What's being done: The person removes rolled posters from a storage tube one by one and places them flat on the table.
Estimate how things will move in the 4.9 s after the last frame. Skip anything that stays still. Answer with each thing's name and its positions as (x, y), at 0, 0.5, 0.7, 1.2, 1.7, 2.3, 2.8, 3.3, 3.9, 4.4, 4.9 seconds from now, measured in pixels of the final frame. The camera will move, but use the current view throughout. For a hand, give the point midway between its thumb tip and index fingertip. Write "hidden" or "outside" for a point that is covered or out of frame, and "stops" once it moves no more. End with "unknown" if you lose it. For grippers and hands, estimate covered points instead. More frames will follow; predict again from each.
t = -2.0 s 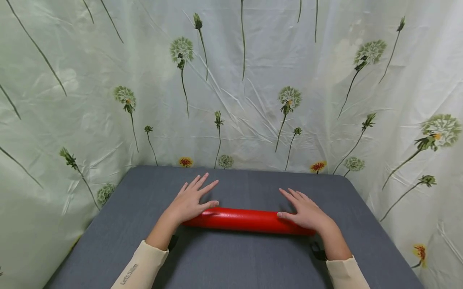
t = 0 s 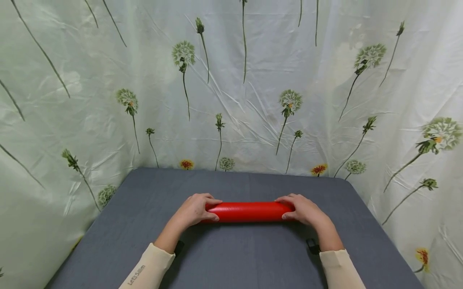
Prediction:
red storage tube: (250, 212) (251, 208) (251, 207) (251, 204) (252, 203) (251, 203) (251, 201) (252, 197) (255, 196) (256, 195) (259, 194)
left hand: (218, 212) (218, 210) (219, 210) (220, 207) (220, 207) (220, 205) (219, 205) (212, 202) (215, 202) stops
right hand: (278, 212) (276, 207) (276, 206) (277, 203) (277, 201) (277, 199) (276, 196) (277, 194) (271, 188) (254, 186) (232, 187)

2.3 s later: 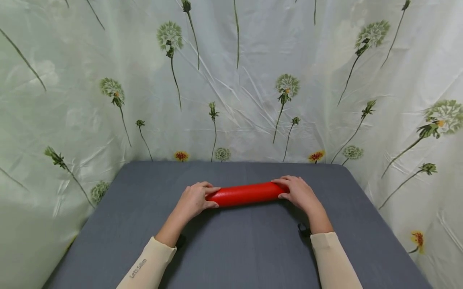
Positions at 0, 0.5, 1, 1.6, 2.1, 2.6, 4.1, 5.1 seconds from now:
red storage tube: (248, 194) (248, 192) (249, 189) (253, 187) stops
left hand: (217, 198) (216, 198) (209, 195) (212, 195) (214, 195) (213, 194) (213, 193) (196, 194)
right hand: (274, 190) (274, 187) (275, 184) (269, 179) (251, 178) (228, 180) (217, 194) (218, 193)

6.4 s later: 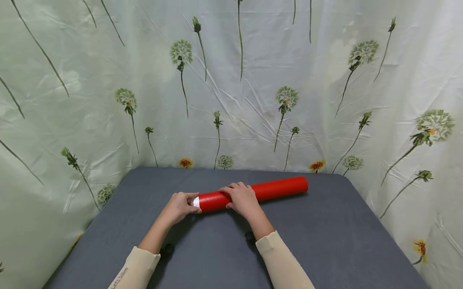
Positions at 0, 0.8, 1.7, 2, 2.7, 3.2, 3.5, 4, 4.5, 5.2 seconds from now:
red storage tube: (256, 193) (258, 194) (264, 192) (266, 192) (268, 191) (269, 191) (269, 191) (271, 191) stops
left hand: (197, 204) (194, 206) (190, 206) stops
right hand: (220, 199) (222, 201) (229, 199) (231, 198) (233, 198) (234, 198) (234, 198) (237, 198) (239, 198) (241, 198)

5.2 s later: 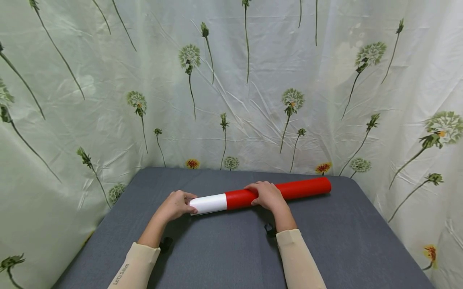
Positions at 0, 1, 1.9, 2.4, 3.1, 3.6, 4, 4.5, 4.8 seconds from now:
red storage tube: (280, 192) (283, 191) (284, 192) (287, 192) (288, 191) stops
right hand: (246, 198) (248, 198) (250, 198) (253, 198) (255, 198) stops

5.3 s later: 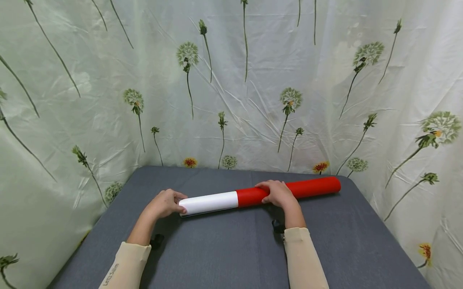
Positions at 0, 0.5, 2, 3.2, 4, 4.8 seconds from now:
red storage tube: (290, 190) (291, 190) (294, 189) hidden (299, 189) (301, 190)
left hand: (183, 207) (182, 208) (180, 208) (177, 208) (175, 209) (173, 209)

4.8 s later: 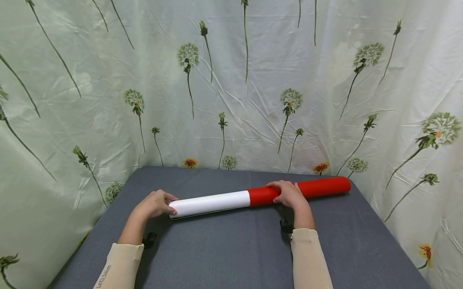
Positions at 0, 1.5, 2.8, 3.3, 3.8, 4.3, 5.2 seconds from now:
white rolled poster: (209, 204) (210, 205) (207, 205) (205, 205) (203, 206) (201, 207) (197, 211)
left hand: (173, 209) (170, 210) (163, 211) (159, 212) (155, 212) (151, 213) (141, 215)

